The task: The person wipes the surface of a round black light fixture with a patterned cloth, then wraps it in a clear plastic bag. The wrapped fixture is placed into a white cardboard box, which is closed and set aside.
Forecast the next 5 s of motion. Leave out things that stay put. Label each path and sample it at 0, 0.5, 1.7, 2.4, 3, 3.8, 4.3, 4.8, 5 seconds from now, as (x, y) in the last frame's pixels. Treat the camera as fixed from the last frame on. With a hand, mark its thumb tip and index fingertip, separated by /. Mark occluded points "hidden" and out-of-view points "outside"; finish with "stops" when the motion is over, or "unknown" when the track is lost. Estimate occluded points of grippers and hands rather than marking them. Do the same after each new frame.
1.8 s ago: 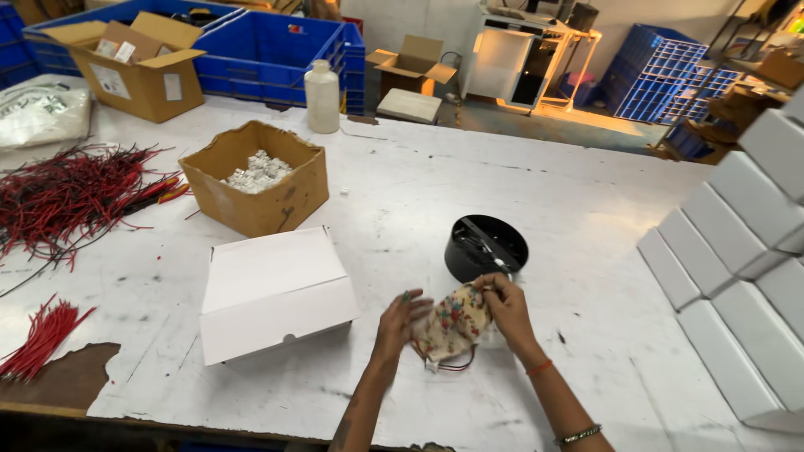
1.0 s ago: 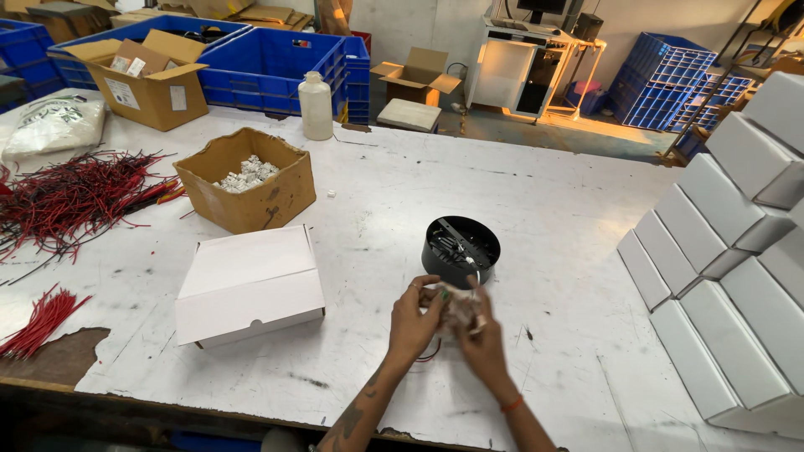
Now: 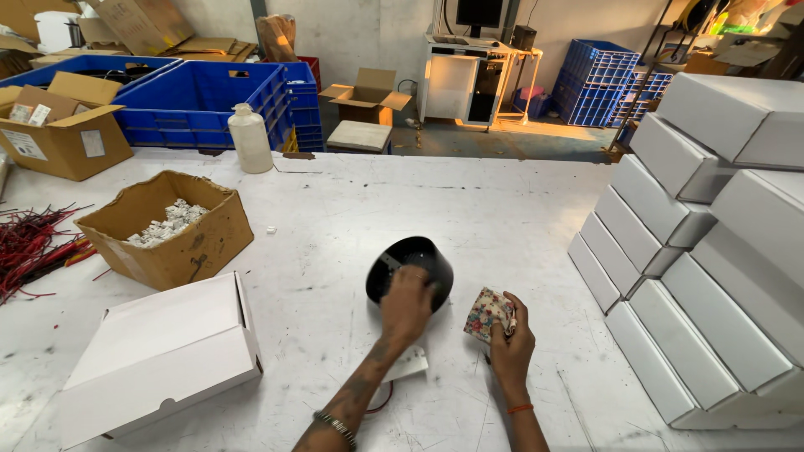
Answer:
patterned cloth: (490, 315) (455, 324) (391, 352) (365, 363) (348, 359) (375, 355) (350, 334) (369, 309) (342, 336)
round black light fixture: (410, 277) (390, 338) (388, 357) stops
left hand: (433, 284)/(424, 272) (333, 316)/(355, 320) (329, 323)/(343, 311) stops
right hand: (497, 322)/(504, 294) (458, 317)/(455, 301) (391, 352)/(391, 335) (375, 368)/(351, 358) (356, 362)/(332, 355) (384, 360)/(364, 351) (359, 345)/(343, 337) (373, 319)/(359, 308) (357, 347)/(337, 343)

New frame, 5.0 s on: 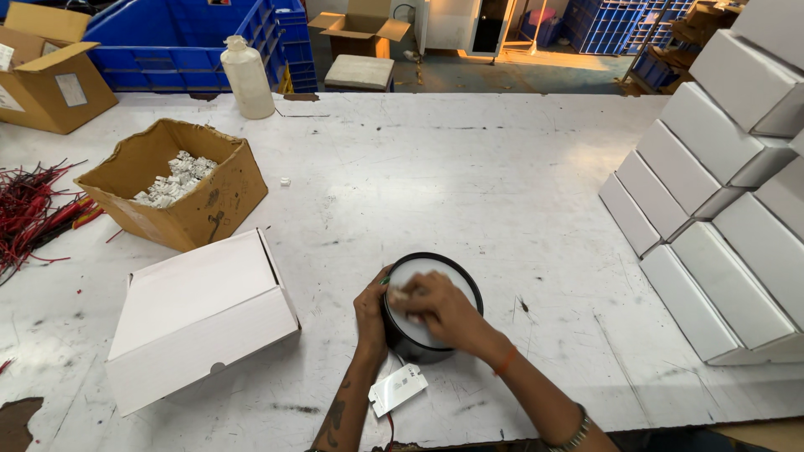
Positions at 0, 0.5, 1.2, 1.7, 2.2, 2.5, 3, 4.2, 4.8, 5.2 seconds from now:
patterned cloth: (400, 299) (420, 267) (493, 258) (425, 304) (473, 323) (472, 312) (440, 325) (467, 293) (445, 295) (442, 293)
round black light fixture: (430, 306) (426, 305) (421, 310) (431, 313) (419, 312) (396, 293) (405, 291) (401, 298) stops
left hand: (380, 283)/(393, 266) (379, 281)/(391, 266) (386, 305)/(383, 270) (446, 336)/(410, 284) (410, 327)/(387, 294) (359, 290)/(344, 278) (367, 287)/(359, 271) (358, 286)/(361, 276) stops
right hand: (417, 310)/(395, 306) (423, 276)/(408, 265) (493, 262)/(479, 245) (428, 294)/(416, 275) (471, 265)/(452, 306) (469, 307)/(462, 301) (449, 321)/(430, 313) (464, 290)/(456, 276) (436, 299)/(446, 289) (439, 304)/(444, 293)

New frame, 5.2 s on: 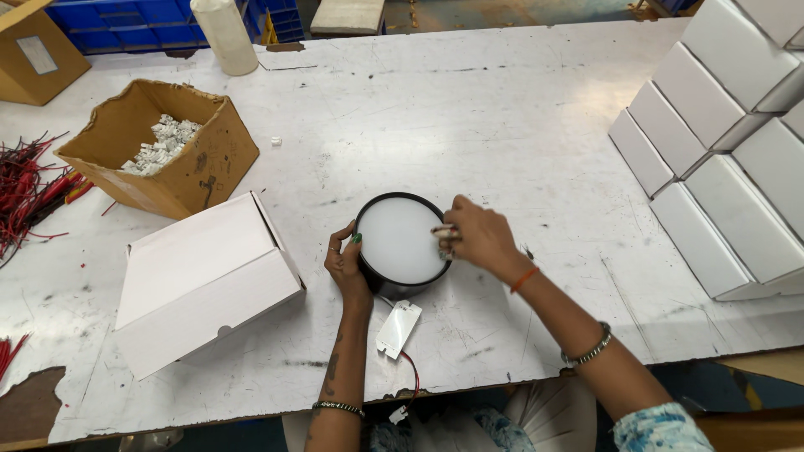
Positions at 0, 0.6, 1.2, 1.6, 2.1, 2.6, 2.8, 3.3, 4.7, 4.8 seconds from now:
patterned cloth: (446, 239) (438, 262) (463, 244) (451, 254) (465, 236) (445, 248) (441, 235) (432, 227) stops
left hand: (357, 238)/(358, 226) (354, 239)/(357, 226) (355, 235)/(357, 223) (356, 231)/(359, 222) (372, 236)/(361, 218) (370, 237)/(359, 217) (373, 240)/(360, 214) (368, 240)/(355, 216) (363, 238)/(354, 216) (363, 236)/(351, 214)
right hand: (443, 250)/(448, 239) (429, 261)/(436, 254) (455, 233)/(458, 227) (447, 263)/(448, 248) (465, 241)/(449, 234) (438, 256)/(429, 239) (434, 242)/(431, 233) (434, 229)/(431, 226) (431, 240)/(425, 235) (429, 242)/(425, 236)

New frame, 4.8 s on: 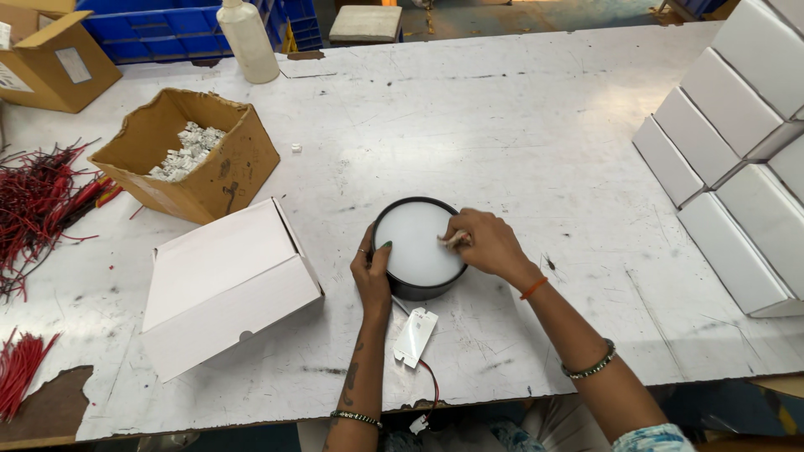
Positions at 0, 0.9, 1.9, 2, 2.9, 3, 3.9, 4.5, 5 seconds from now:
patterned cloth: (455, 239) (459, 241) (458, 254) (461, 253) (463, 252) (466, 246) (453, 217) (450, 287) (414, 223)
right hand: (453, 253)/(449, 247) (464, 251)/(459, 249) (456, 261)/(455, 255) (453, 261)/(456, 257) (461, 257)/(460, 254) (460, 257)/(459, 254) (459, 222)/(450, 216) (458, 284)/(443, 289) (422, 229)/(403, 224)

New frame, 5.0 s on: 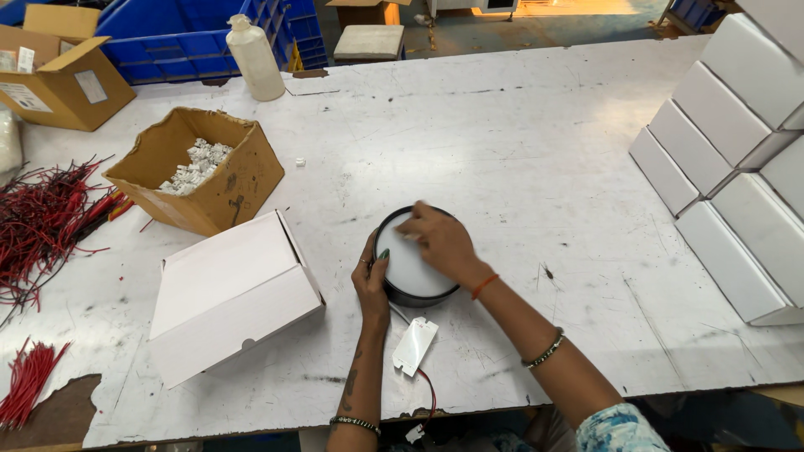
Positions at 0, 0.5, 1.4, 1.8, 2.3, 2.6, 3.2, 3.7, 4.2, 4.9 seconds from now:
patterned cloth: (407, 234) (453, 278) (450, 265) (388, 241) (448, 261) (394, 253) (447, 254) (401, 220) (421, 277) (448, 251)
right hand: (415, 239)/(396, 234) (460, 276)/(450, 280) (459, 267)/(447, 268) (400, 245)/(387, 245) (453, 267)/(445, 266) (403, 258)/(399, 258) (452, 262)/(446, 259) (410, 226)/(403, 228) (430, 280)/(421, 281) (455, 258)/(448, 256)

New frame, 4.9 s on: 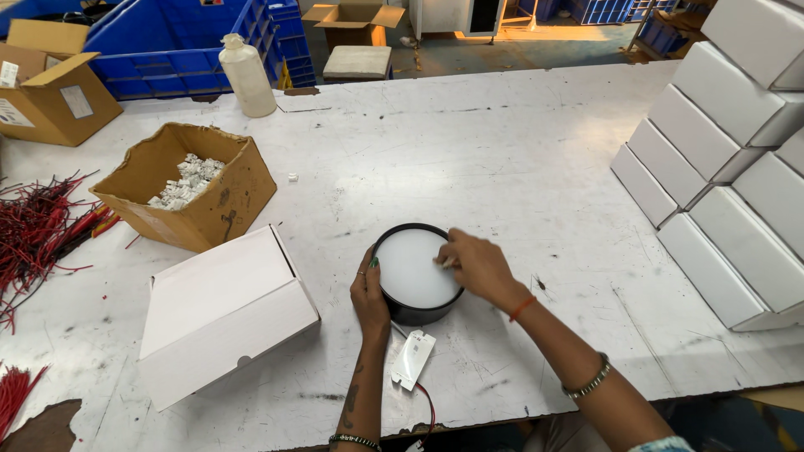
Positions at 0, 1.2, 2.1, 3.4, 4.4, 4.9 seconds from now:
patterned cloth: (445, 261) (396, 263) (398, 248) (439, 263) (410, 276) (443, 238)
right hand: (451, 268)/(445, 267) (403, 268)/(397, 269) (409, 253)/(400, 254) (452, 268)/(440, 269) (422, 280)/(412, 282) (453, 245)/(451, 247)

